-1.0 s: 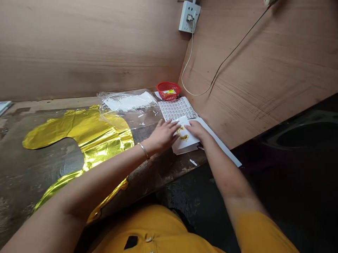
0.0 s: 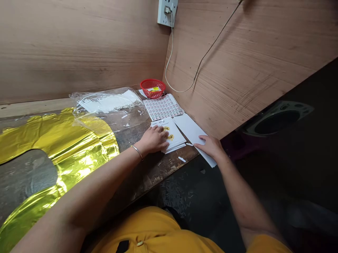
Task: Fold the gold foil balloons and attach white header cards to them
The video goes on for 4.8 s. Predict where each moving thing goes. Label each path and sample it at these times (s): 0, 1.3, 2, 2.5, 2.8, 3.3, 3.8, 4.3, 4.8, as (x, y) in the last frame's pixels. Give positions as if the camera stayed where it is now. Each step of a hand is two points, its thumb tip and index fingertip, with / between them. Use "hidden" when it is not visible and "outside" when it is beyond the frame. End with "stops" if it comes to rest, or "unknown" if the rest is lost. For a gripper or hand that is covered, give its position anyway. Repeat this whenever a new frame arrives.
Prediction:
white header card with gold C: (194, 136) (177, 175) (179, 203) (174, 197) (172, 198) (170, 202) (167, 191) (171, 129) (166, 133)
left hand: (168, 143)/(167, 135) (167, 164)/(167, 161) (158, 173)/(165, 176) (163, 167)/(160, 177) (166, 174)/(162, 179) (166, 179)/(158, 187) (163, 175)/(161, 179) (158, 125)/(160, 116) (166, 144)/(163, 132)
right hand: (195, 143)/(198, 137) (185, 157)/(182, 162) (178, 166)/(175, 164) (178, 166)/(179, 170) (178, 168)/(173, 166) (179, 173)/(178, 176) (187, 178)/(187, 182) (176, 117)/(175, 118) (166, 132)/(165, 124)

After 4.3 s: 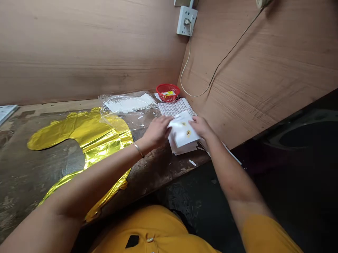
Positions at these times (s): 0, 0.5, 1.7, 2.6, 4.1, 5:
white header card with gold C: (183, 131) (178, 135) (183, 132) stops
gold foil C balloon: (106, 142) (106, 142) (108, 152) (99, 160) (103, 151) (95, 141)
left hand: (171, 127)/(174, 118) (177, 145)/(175, 134) (68, 194)/(75, 179) (33, 181)/(31, 195) (68, 187)/(76, 178) (59, 173)/(56, 159)
right hand: (189, 120)/(188, 122) (178, 134)/(178, 127) (108, 184)/(107, 171) (100, 196)/(99, 167) (80, 140)/(94, 139) (76, 173)/(81, 159)

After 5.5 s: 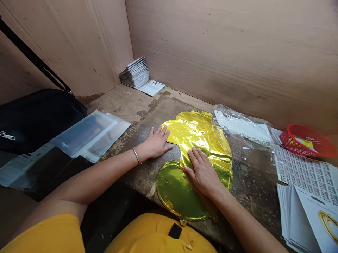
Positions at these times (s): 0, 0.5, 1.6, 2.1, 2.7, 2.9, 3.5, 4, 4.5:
gold foil C balloon: (198, 141) (201, 143) (201, 148) (200, 143) (203, 140) (245, 164) (192, 171) (192, 186) (189, 185)
left hand: (173, 145)/(169, 132) (186, 190)/(193, 173) (170, 172)/(172, 164) (173, 133)/(170, 123) (189, 110)/(184, 113) (247, 183)/(242, 173) (200, 219)/(196, 221) (188, 185)/(195, 178) (181, 174)/(185, 155)
right hand: (185, 166)/(188, 151) (195, 165)/(192, 150) (189, 181)/(188, 163) (188, 182)/(189, 163) (198, 181)/(201, 159) (261, 194)/(320, 182) (222, 209)/(219, 184) (218, 204)/(205, 187) (213, 200)/(202, 195)

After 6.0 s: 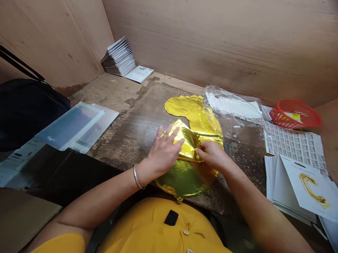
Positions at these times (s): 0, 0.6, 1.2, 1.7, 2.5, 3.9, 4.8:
gold foil C balloon: (182, 142) (177, 139) (182, 140) (191, 151) (188, 155) (184, 155) (191, 174)
left hand: (177, 148)/(180, 141) (170, 138)/(168, 124) (174, 151)/(178, 138) (188, 168)/(190, 166) (174, 158)/(171, 160) (175, 167)/(173, 167) (179, 181)/(187, 177)
right hand: (197, 149)/(198, 156) (179, 162)/(180, 143) (190, 163)/(186, 142) (200, 176)/(193, 162) (196, 165)/(198, 172) (189, 171)/(184, 162) (203, 186)/(194, 176)

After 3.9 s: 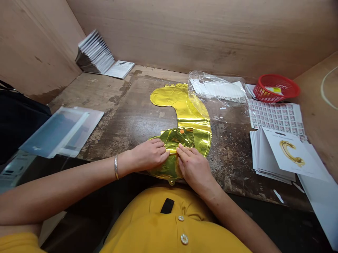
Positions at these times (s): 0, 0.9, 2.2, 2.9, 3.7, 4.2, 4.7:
white header card with gold C: (290, 153) (290, 153) (290, 153) (316, 160) outside (165, 133) (173, 146)
gold foil C balloon: (174, 143) (182, 159) (180, 152) outside outside (175, 148) (177, 165)
left hand: (166, 155)/(165, 156) (170, 167)/(178, 162) (173, 165)/(177, 152) (284, 145)/(280, 144) (332, 135)/(330, 141) (158, 127)/(160, 129) (161, 152)/(170, 141)
right hand: (180, 157)/(174, 149) (195, 168)/(185, 160) (187, 161)/(179, 151) outside outside (180, 148)/(180, 151) (184, 152)/(181, 149)

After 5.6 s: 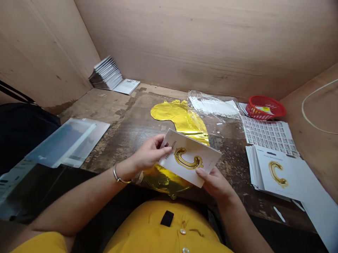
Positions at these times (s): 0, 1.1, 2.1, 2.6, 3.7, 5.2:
white header card with gold C: (189, 159) (177, 148) (194, 141) (217, 161) (195, 166) (179, 152)
clear plastic sleeve: hidden (75, 138) (127, 139) (159, 151) (156, 149) (174, 141)
left hand: (175, 149)/(174, 146) (74, 132)/(74, 135) (112, 140)/(117, 135) (169, 160)/(170, 154) (170, 169)/(175, 151) (177, 151)/(175, 146)
right hand: (195, 167)/(189, 157) (186, 150)/(186, 147) (203, 146)/(202, 142) (229, 166)/(225, 164) (205, 166)/(201, 168) (189, 167)/(186, 170)

